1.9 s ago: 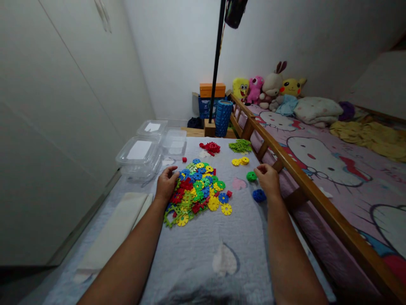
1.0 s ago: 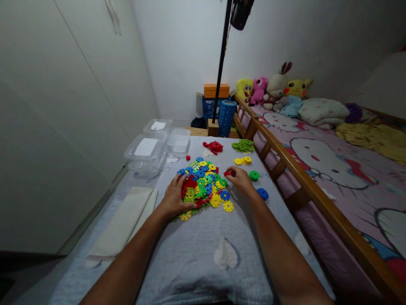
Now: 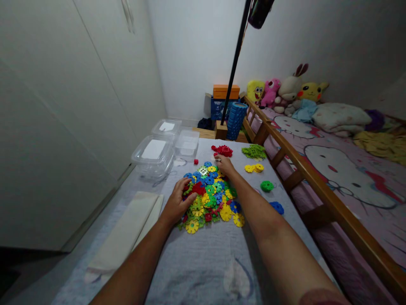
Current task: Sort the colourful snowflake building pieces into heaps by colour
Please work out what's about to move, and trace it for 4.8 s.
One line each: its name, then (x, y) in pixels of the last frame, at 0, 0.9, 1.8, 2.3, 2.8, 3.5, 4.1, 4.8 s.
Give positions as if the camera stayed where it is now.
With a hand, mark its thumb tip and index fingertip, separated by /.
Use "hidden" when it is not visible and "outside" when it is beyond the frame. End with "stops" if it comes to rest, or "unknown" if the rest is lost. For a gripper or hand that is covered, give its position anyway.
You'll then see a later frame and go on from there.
small red connector piece: (196, 162) (200, 158) (206, 165) (216, 156) hidden hidden hidden hidden
yellow snowflake disc: hidden hidden hidden hidden (221, 178) (225, 181) (247, 167) (254, 167)
left hand: (195, 193)/(192, 181) (193, 192)/(191, 180) (191, 190)/(190, 181) (191, 191)/(190, 181) (191, 191)/(190, 181) (195, 176)/(193, 171) stops
right hand: (219, 163)/(213, 159) (202, 161)/(201, 160) (206, 168)/(203, 165) (217, 164)/(214, 160) (227, 182)/(221, 176) (225, 182)/(227, 181) (249, 168)/(252, 168) unknown

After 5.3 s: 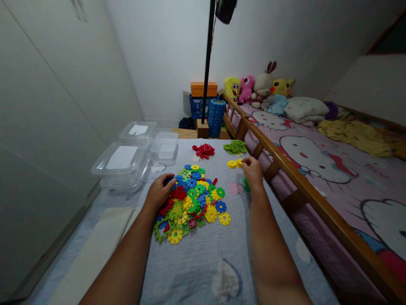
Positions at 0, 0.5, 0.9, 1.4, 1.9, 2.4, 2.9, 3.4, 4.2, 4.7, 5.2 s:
blue snowflake disc: (221, 207) (221, 207) (221, 207) (221, 207) (221, 207) (221, 207) (221, 207) (221, 204) (255, 198) (253, 202) (253, 204)
left hand: (176, 180)/(175, 177) (176, 179)/(175, 177) (176, 179)/(175, 177) (176, 179)/(175, 177) (176, 179)/(175, 177) (176, 179)/(175, 177) (172, 178)/(172, 176) (171, 178)/(171, 176) (172, 179)/(171, 177) (175, 180)/(173, 178) (178, 198)/(169, 186)
right hand: (243, 165)/(240, 164) (252, 189)/(254, 185) (251, 187)/(254, 185) (253, 179)/(255, 177) (246, 184)/(246, 175) (251, 197)/(254, 185) (250, 203)/(249, 193) (220, 209)/(219, 202) (259, 199)/(259, 198) (258, 203)/(251, 196) (254, 200)/(251, 200)

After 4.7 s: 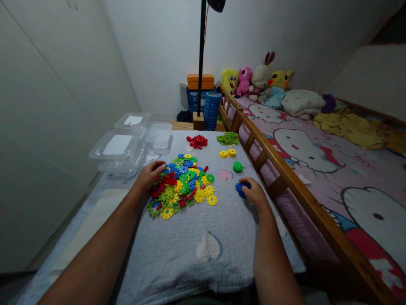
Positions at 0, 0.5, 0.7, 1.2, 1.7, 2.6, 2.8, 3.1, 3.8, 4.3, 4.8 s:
green snowflake disc: (210, 179) (210, 179) (210, 179) (210, 179) (210, 179) (210, 179) (210, 179) (210, 179) (210, 178) (227, 173) (237, 173)
bunch of green snowflake discs: (238, 167) (238, 167) (238, 167) (234, 168) (229, 175) (229, 172) stops
left hand: (167, 166)/(166, 165) (170, 183)/(163, 173) (170, 183)/(163, 173) (170, 183)/(164, 174) stops
right hand: (243, 188)/(238, 182) (240, 185)/(238, 186) (241, 183)/(239, 183) (234, 170)/(230, 162) (230, 172)/(227, 166) (236, 172)/(236, 164) (240, 185)/(241, 176) (235, 194)/(231, 187) (213, 182)/(208, 174) (229, 173)/(226, 171) (242, 172)/(240, 171)

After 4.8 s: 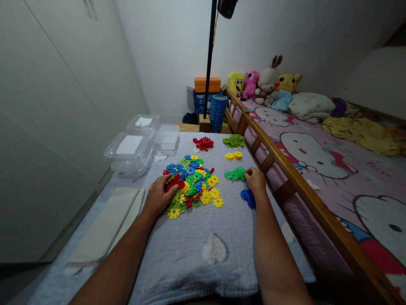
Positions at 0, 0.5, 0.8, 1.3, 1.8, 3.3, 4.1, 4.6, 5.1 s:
bunch of blue snowflake discs: (248, 197) (248, 197) (248, 197) (248, 197) (248, 197) (248, 197) (248, 210) (252, 208) (252, 208)
yellow snowflake disc: (214, 180) (214, 180) (216, 181) (236, 156) (234, 156) (239, 156) hidden hidden hidden
right hand: (248, 175)/(246, 174) (216, 181)/(214, 177) (217, 183)/(216, 179) (238, 159)/(237, 158) (238, 157)/(235, 155) (230, 177)/(232, 170) (241, 208)/(241, 201) (248, 186)/(248, 182) (214, 200)/(212, 190)

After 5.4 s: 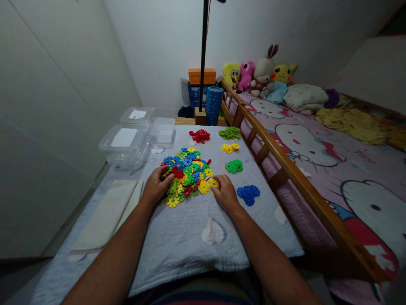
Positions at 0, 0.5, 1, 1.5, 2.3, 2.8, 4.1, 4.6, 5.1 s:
yellow snowflake disc: (214, 183) (219, 179) (233, 146) (232, 148) hidden hidden hidden hidden hidden
yellow snowflake disc: (209, 173) (209, 173) (209, 173) (209, 173) (208, 172) (227, 156) (240, 149) (240, 149) hidden
right hand: (214, 186)/(211, 179) (222, 178)/(219, 178) (237, 147)/(236, 147) (235, 145)/(233, 145) (210, 175)/(207, 169) (229, 157)/(229, 156) (242, 155)/(239, 152) (231, 169)/(229, 162) (215, 191)/(214, 186)

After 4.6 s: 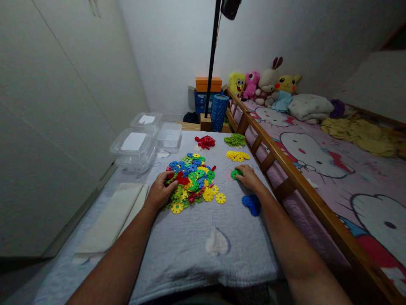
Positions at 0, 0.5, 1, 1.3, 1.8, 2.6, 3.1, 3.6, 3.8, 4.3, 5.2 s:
yellow snowflake disc: (221, 198) (219, 198) (243, 175) (249, 173) (249, 174) (249, 173) (246, 155) (241, 156) (246, 156) (246, 156) hidden
right hand: (236, 176)/(234, 169) (220, 199)/(218, 193) (244, 175)/(245, 174) (251, 173)/(252, 172) (253, 170)/(251, 168) (250, 176)/(248, 174) (246, 156)/(247, 155) (240, 158)/(239, 156) (222, 183)/(220, 181) (217, 192)/(218, 189) unknown

